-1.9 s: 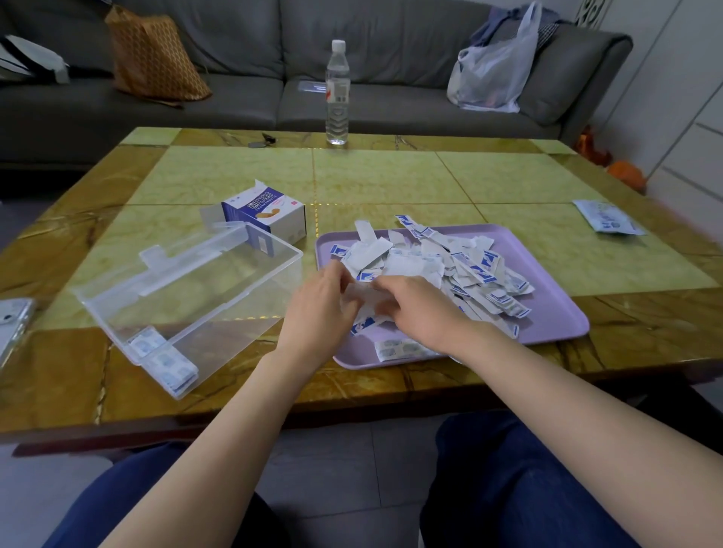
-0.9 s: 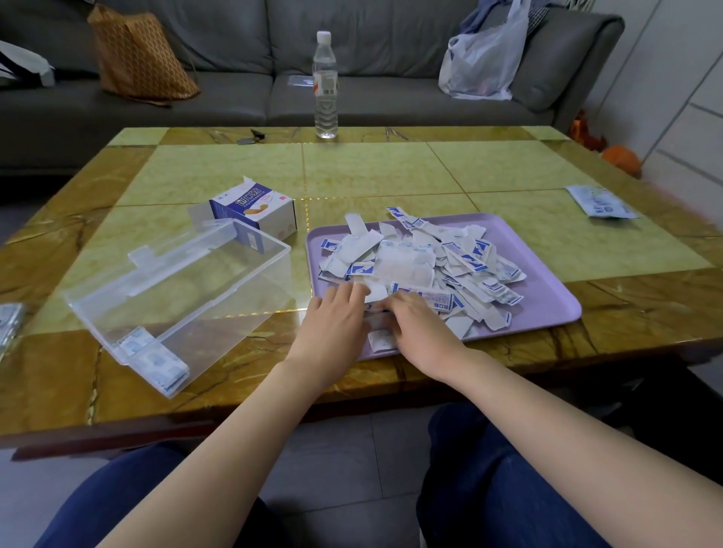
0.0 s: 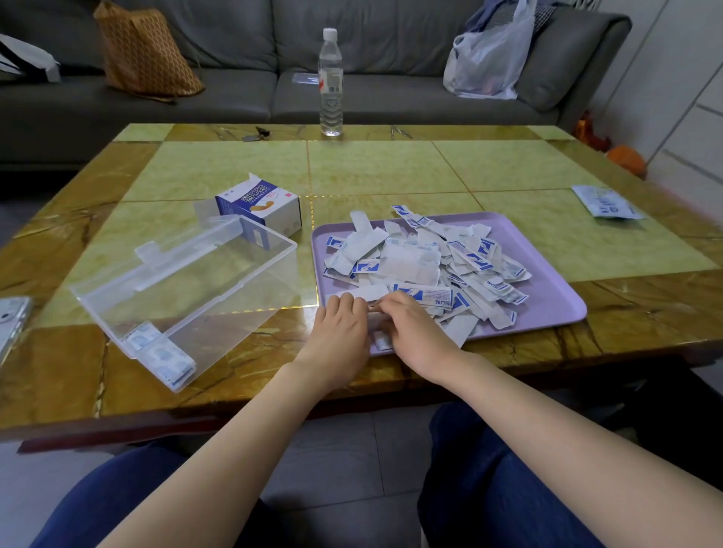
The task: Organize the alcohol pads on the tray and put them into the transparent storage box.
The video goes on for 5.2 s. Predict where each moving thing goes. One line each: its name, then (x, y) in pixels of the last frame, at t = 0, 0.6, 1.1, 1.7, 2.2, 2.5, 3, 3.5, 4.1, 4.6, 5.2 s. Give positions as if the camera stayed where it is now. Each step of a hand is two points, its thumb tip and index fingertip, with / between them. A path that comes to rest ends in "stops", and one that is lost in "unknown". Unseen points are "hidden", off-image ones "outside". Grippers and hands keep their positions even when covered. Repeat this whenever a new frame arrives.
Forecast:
stack of white alcohol pads: (375, 318) (364, 298) (363, 310) (361, 315) (310, 290) (245, 290) (144, 302) (86, 314) (158, 333) (150, 354) (154, 362)
left hand: (364, 321)/(362, 307) (342, 302)/(346, 299) (338, 307)/(343, 308) (345, 311)/(347, 311) (265, 296)/(291, 281) (215, 288)/(223, 287) (119, 286)/(127, 284) (73, 290)/(72, 280) (115, 316)/(82, 278) (121, 315)/(86, 275) (126, 319)/(87, 275)
right hand: (389, 322)/(372, 313) (377, 292)/(367, 287) (391, 306)/(380, 308) (385, 311)/(365, 307) (345, 289)/(339, 288) (301, 278)/(285, 270) (154, 266)/(179, 296) (115, 301)/(111, 321) (159, 321)/(186, 317) (159, 325)/(178, 336) (159, 329)/(164, 332)

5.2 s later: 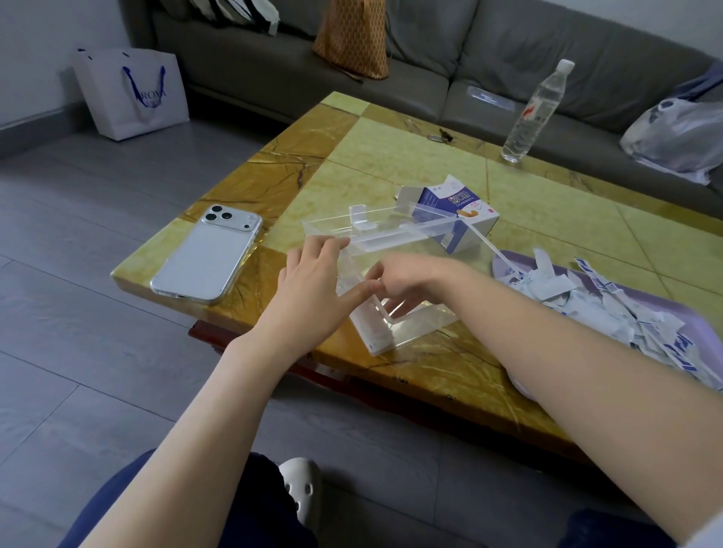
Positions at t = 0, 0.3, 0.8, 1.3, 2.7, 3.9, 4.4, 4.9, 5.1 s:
stack of blue-and-white alcohol pads: hidden hidden hidden (570, 357) (591, 350) (552, 349) (563, 338) (560, 335) (547, 351)
left hand: (380, 278)/(351, 225) (381, 276)/(350, 225) (409, 246)/(413, 219) (546, 360)/(551, 346) (596, 337)/(587, 316) (543, 351)/(543, 336) (534, 339)/(549, 331) (530, 319)/(548, 319) (518, 330)/(536, 335)
right hand: (373, 293)/(365, 295) (375, 285)/(364, 287) (476, 228)/(463, 220) (562, 367)/(590, 330) (596, 342)/(584, 332) (566, 362)/(544, 331) (575, 346)/(562, 326) (584, 336)/(581, 325) (574, 356)/(559, 346)

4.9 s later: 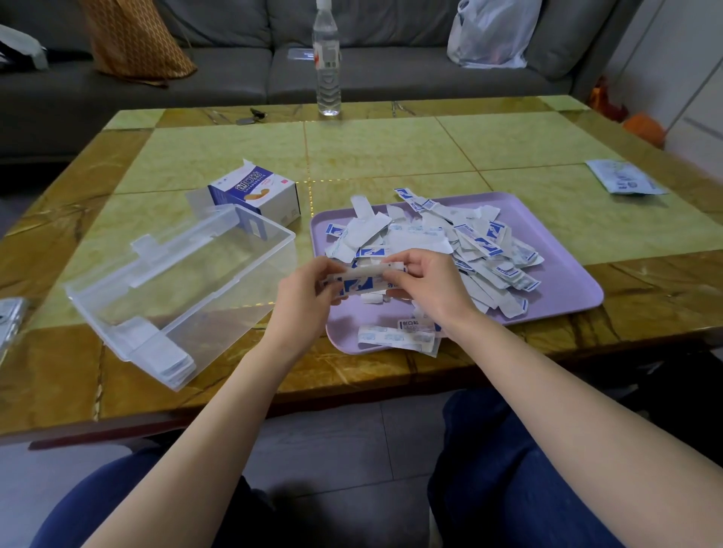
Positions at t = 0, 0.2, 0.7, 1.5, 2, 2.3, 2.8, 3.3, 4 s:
stack of blue-and-white alcohol pads: (364, 280) (365, 299) (359, 303) (364, 299) (344, 272) (292, 273) (158, 244) (181, 320) (186, 336)
left hand: (331, 279)/(344, 272) (329, 293)/(348, 289) (334, 304)/(345, 288) (341, 294)/(352, 294) (308, 264)/(326, 256) (260, 266)/(282, 254) (99, 283)/(90, 252) (109, 316)/(92, 279) (113, 318)/(93, 280)
right hand: (385, 272)/(380, 262) (392, 291)/(376, 288) (392, 301)/(364, 285) (402, 297)/(367, 289) (363, 274)/(352, 272) (305, 265)/(300, 261) (186, 231)/(199, 245) (204, 302)/(205, 302) (180, 316)/(193, 319)

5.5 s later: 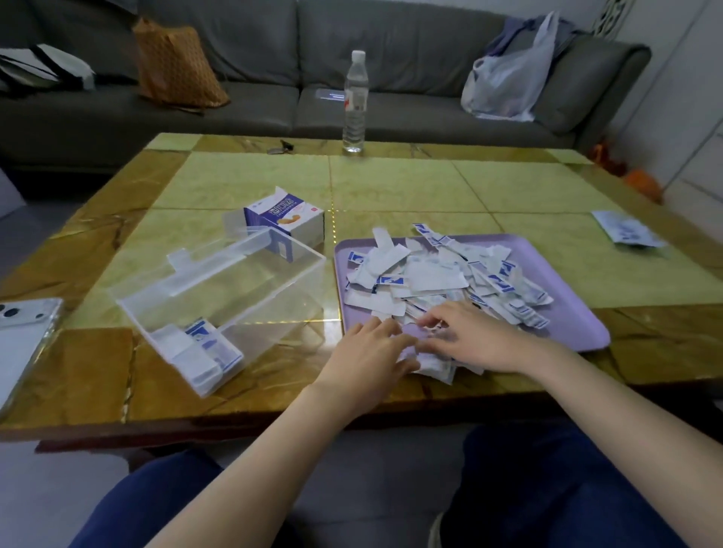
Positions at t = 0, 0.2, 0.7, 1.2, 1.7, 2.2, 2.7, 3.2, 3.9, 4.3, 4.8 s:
stack of pale printed alcohol pads: (416, 348) (431, 353) (435, 348) (405, 308) (401, 312) (391, 310) (374, 288) (406, 299) (409, 315) (406, 320) (403, 318)
left hand: (420, 352)/(421, 329) (428, 356)/(424, 331) (431, 358)/(424, 341) (390, 308)/(380, 313) (389, 311)/(379, 317) (381, 306)/(369, 317) (367, 287)/(359, 304) (390, 291)/(384, 298) (392, 312)/(391, 311) (385, 322)/(394, 314) (395, 316)/(391, 306)
right hand: (411, 340)/(413, 323) (430, 365)/(432, 338) (431, 362)/(428, 346) (422, 308)/(433, 278) (439, 356)/(456, 305) (423, 330)/(448, 293) (438, 287)/(448, 291) (404, 304)/(413, 290) (423, 322)/(414, 290) (426, 327)/(400, 298) (411, 326)/(393, 300)

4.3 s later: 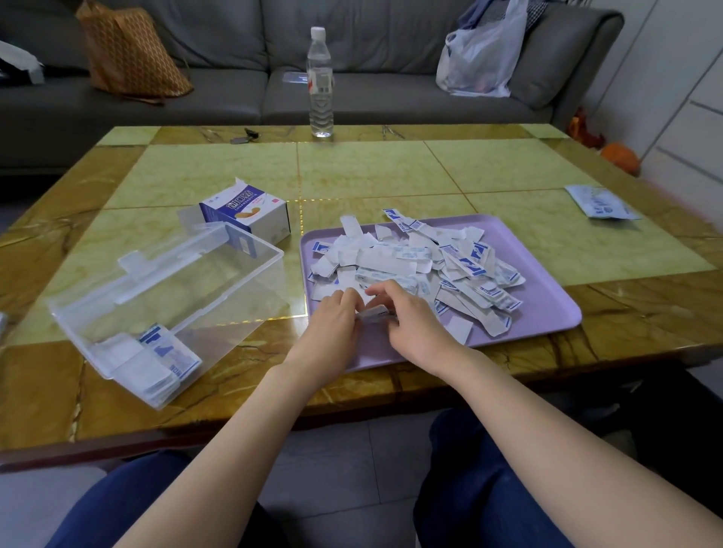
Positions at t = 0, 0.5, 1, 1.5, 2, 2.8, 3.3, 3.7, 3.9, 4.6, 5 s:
stack of pale printed alcohol pads: (374, 312) (371, 310) (372, 304) (371, 315) (371, 323) (358, 329) (323, 304) (163, 281) (145, 259) (162, 344) (173, 347)
left hand: (351, 315)/(361, 306) (361, 309)/(358, 298) (343, 307)/(344, 305) (349, 324)/(352, 301) (360, 336)/(366, 314) (349, 332)/(350, 326) (302, 295)/(307, 291) (153, 268)/(145, 264) (104, 298)/(95, 273) (79, 322)/(87, 296) (80, 322)/(83, 295)
right hand: (394, 317)/(367, 289) (379, 317)/(359, 292) (391, 288)/(389, 287) (385, 315)/(382, 312) (377, 330)/(358, 306) (377, 323)/(357, 323) (341, 310)/(328, 299) (178, 271)/(183, 272) (174, 252)/(189, 276) (170, 341)/(181, 336) (175, 327)/(181, 334)

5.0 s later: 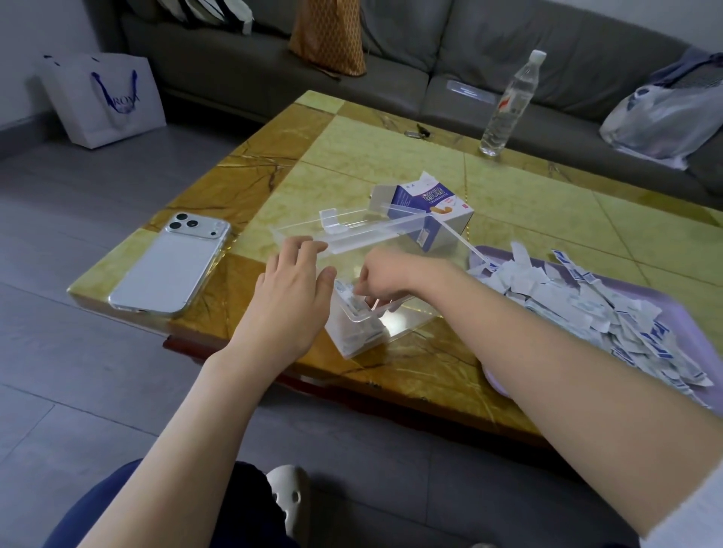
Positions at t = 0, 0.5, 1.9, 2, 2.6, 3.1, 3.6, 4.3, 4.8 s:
bunch of white and blue alcohol pads: hidden hidden (536, 307) (536, 300) (533, 343) (533, 357) (533, 350) (526, 347) (541, 326)
left hand: (331, 261)/(327, 237) (389, 241)/(394, 221) (511, 308)/(506, 304) (519, 308)/(512, 293) (522, 328)/(514, 320) (529, 350)/(534, 322) (529, 352)/(542, 318) (504, 336)/(513, 323) (514, 317)/(527, 325)
right hand: (365, 291)/(362, 297) (440, 234)/(430, 220) (584, 308)/(576, 325) (571, 313)/(558, 318) (539, 357)/(543, 317) (526, 361)/(527, 337) (542, 355)/(534, 331) (545, 355)/(524, 331) (555, 337)/(552, 325)

